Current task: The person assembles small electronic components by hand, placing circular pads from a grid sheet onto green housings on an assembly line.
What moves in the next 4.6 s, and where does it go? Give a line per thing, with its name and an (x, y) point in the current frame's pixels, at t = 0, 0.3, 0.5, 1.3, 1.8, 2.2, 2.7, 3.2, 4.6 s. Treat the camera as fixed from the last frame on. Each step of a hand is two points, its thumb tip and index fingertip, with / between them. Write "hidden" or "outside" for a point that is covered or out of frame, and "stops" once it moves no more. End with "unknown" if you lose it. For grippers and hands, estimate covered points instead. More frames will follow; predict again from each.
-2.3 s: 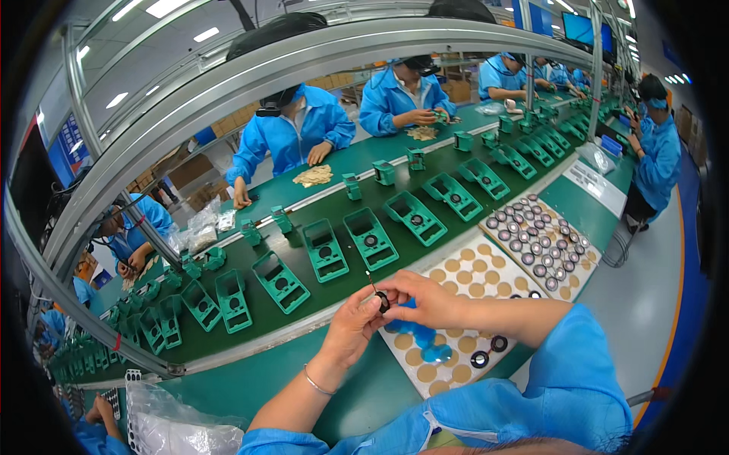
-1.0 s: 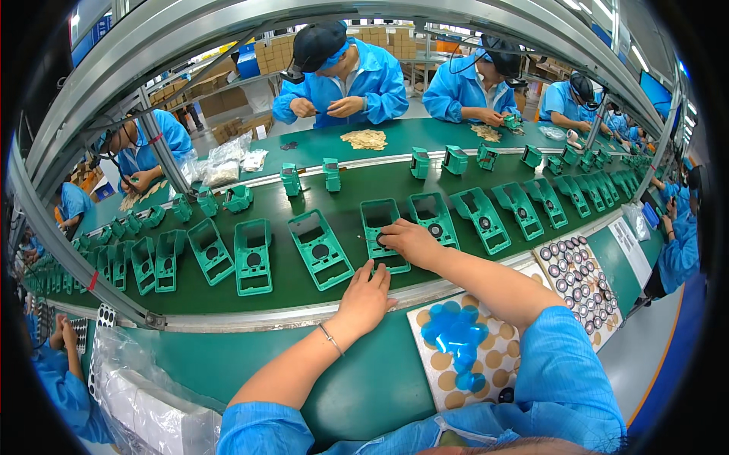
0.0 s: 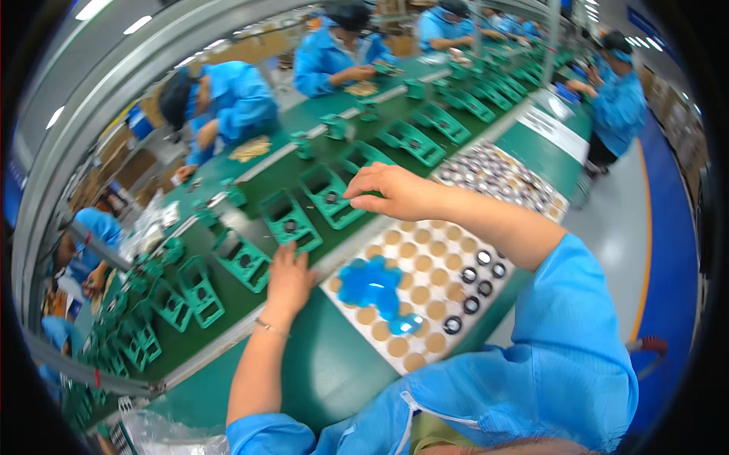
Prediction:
small round black speaker: (452, 325) (452, 325) (451, 328) (447, 337) (431, 334) (422, 319) (419, 326) (410, 330) (359, 325)
left hand: (311, 274)/(303, 254) (439, 331)/(441, 319) (456, 332)/(453, 317) (441, 322)/(436, 318) (405, 309)/(403, 306) (394, 314)/(393, 309) (395, 321)/(397, 323) (388, 328)/(393, 327) (355, 321)/(353, 309)
right hand: (359, 206)/(351, 199) (460, 252)/(454, 246) (470, 282)/(463, 275) (453, 293)/(449, 284) (432, 303)/(404, 326) (423, 322)/(403, 303) (414, 335)/(407, 305) (407, 339)/(399, 311) (374, 323)/(363, 314)

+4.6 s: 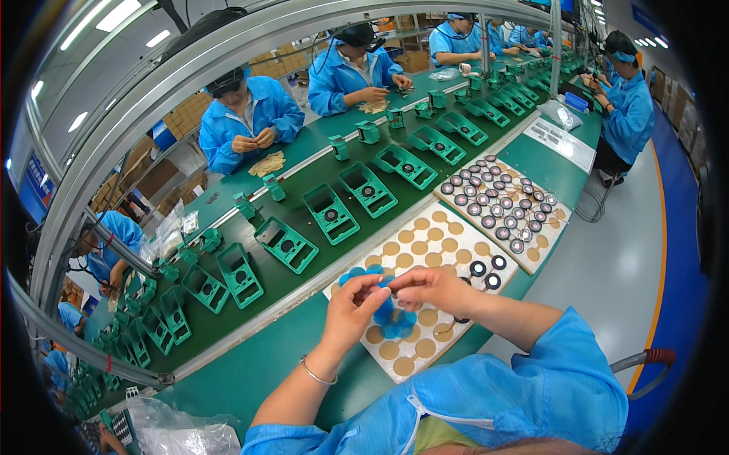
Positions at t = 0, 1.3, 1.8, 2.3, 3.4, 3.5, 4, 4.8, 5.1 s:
small round black speaker: (391, 290) (288, 249) stops
small round black speaker: (436, 338) (436, 338) (436, 338) (436, 338) (436, 338) (436, 338) (431, 336) (384, 333) (372, 340)
left hand: (385, 293)/(382, 284) (316, 296)/(306, 274) (316, 295)/(308, 273) (314, 295)/(307, 272) (384, 329)/(384, 318) (421, 355)/(418, 348) (406, 342)/(415, 335) (358, 340)/(361, 332) (354, 340)/(357, 337)
right hand: (402, 294)/(390, 290) (298, 253)/(294, 250) (301, 252)/(294, 248) (306, 260)/(292, 246) (444, 306)/(442, 301) (440, 317)/(440, 311) (428, 358)/(416, 339) (389, 347)/(375, 323) (383, 354)/(365, 331)

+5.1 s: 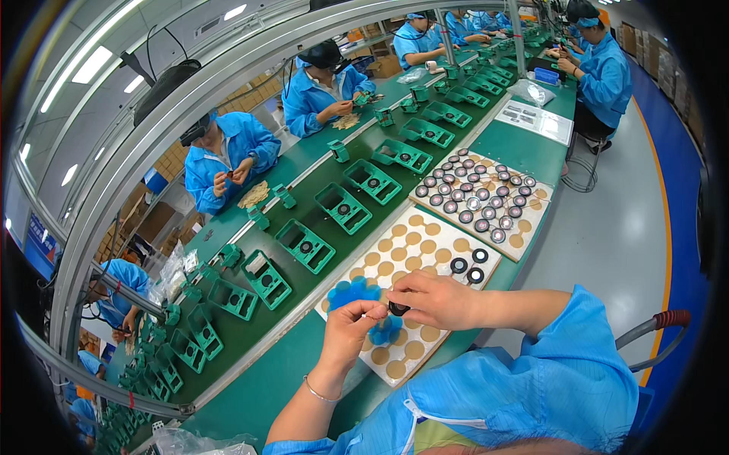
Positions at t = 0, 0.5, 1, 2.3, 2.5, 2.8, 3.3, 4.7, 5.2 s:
small round black speaker: (398, 307) (395, 306) (363, 272) (279, 276) (280, 276) (281, 275) (283, 274) (287, 267) (287, 267)
small round black speaker: (444, 282) (444, 282) (444, 282) (444, 282) (444, 282) (444, 282) (444, 282) (444, 282) (423, 296)
left hand: (382, 310)/(384, 308) (378, 313)/(383, 316) (332, 313)/(329, 308) (313, 316)/(303, 301) (313, 316)/(304, 300) (313, 316)/(305, 300) (316, 314)/(307, 299) (390, 314)/(388, 305) (411, 310)/(410, 306)
right hand: (409, 318)/(390, 297) (405, 318)/(388, 296) (377, 281)/(365, 264) (288, 277)/(283, 276) (290, 276)/(286, 275) (292, 275)/(289, 274) (295, 273)/(292, 273) (429, 276)/(424, 269) (422, 310)/(412, 289)

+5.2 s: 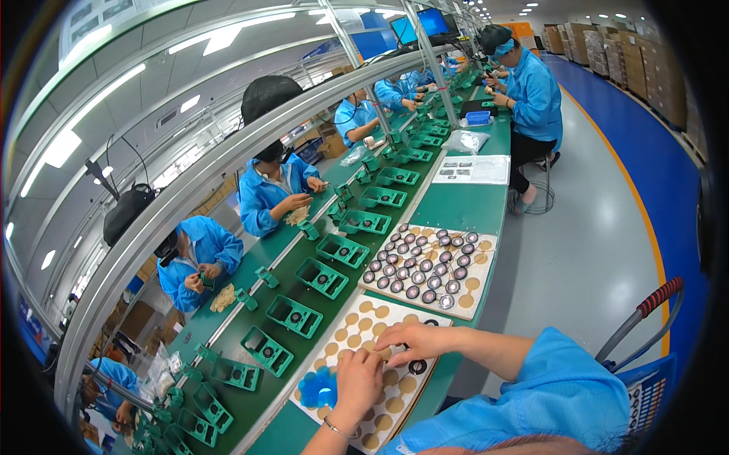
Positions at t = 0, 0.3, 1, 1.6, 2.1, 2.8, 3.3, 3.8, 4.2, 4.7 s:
small round black speaker: (385, 360) (376, 362) (353, 386) (351, 396) (352, 398) (355, 389) (350, 391) (307, 348) (274, 348) (257, 371)
left hand: (382, 366)/(380, 363) (362, 366)/(361, 364) (342, 393)/(343, 385) (344, 399)/(348, 396) (345, 400)/(350, 398) (351, 397)/(354, 393) (347, 398)/(352, 397) (296, 379)/(292, 374) (283, 387)/(276, 378) (284, 402)/(279, 391)
right hand: (390, 364)/(377, 349) (385, 366)/(372, 363) (359, 400)/(343, 379) (363, 407)/(341, 392) (363, 407)/(341, 394) (368, 397)/(344, 383) (367, 400)/(345, 387) (323, 354)/(313, 342) (284, 345)/(282, 340) (269, 370)/(261, 367)

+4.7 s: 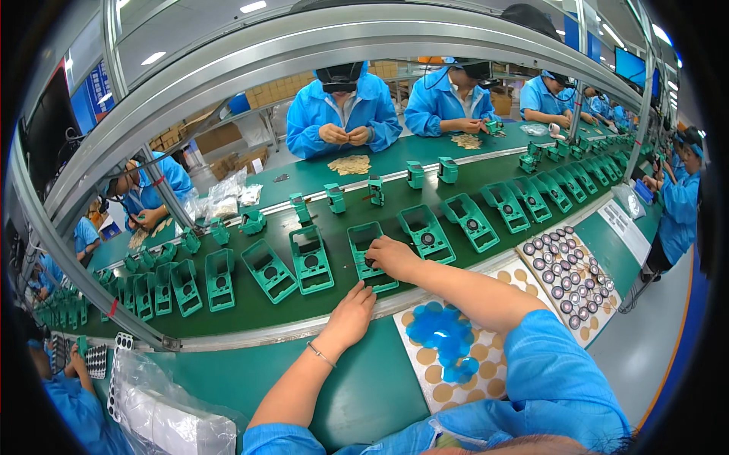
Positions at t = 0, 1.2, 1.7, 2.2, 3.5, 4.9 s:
small round black speaker: (371, 262) (376, 257) hidden hidden (406, 254) (406, 254)
small round black speaker: (535, 333) (535, 333) (535, 333) hidden (504, 343) (495, 332)
left hand: (369, 310)/(372, 295) (373, 307)/(378, 294) (371, 271)/(371, 267) (389, 269)/(393, 263) (501, 343)/(503, 348) (442, 338)/(436, 333)
right hand: (375, 266)/(370, 258) (380, 272)/(377, 250) (544, 298)/(540, 289) (520, 350)/(517, 344) (516, 354)/(519, 347) (503, 325)/(502, 323)

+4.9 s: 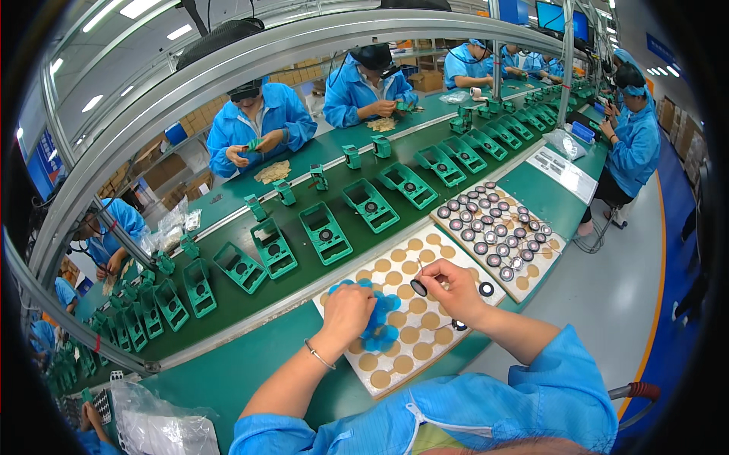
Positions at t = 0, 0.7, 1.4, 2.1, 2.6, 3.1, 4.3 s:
small round black speaker: (419, 288) (327, 298) (293, 240) (293, 256) stops
left hand: (373, 303)/(368, 299) (328, 301)/(316, 281) (316, 293)/(300, 274) (319, 302)/(307, 280) (318, 303)/(307, 280) (311, 298)/(303, 277) (360, 344)/(360, 328)
right hand: (423, 280)/(422, 278) (339, 306)/(323, 287) (300, 248)/(295, 237) (305, 256)/(294, 255) (306, 261)/(296, 258) (300, 232)/(293, 216) (470, 314)/(469, 310)

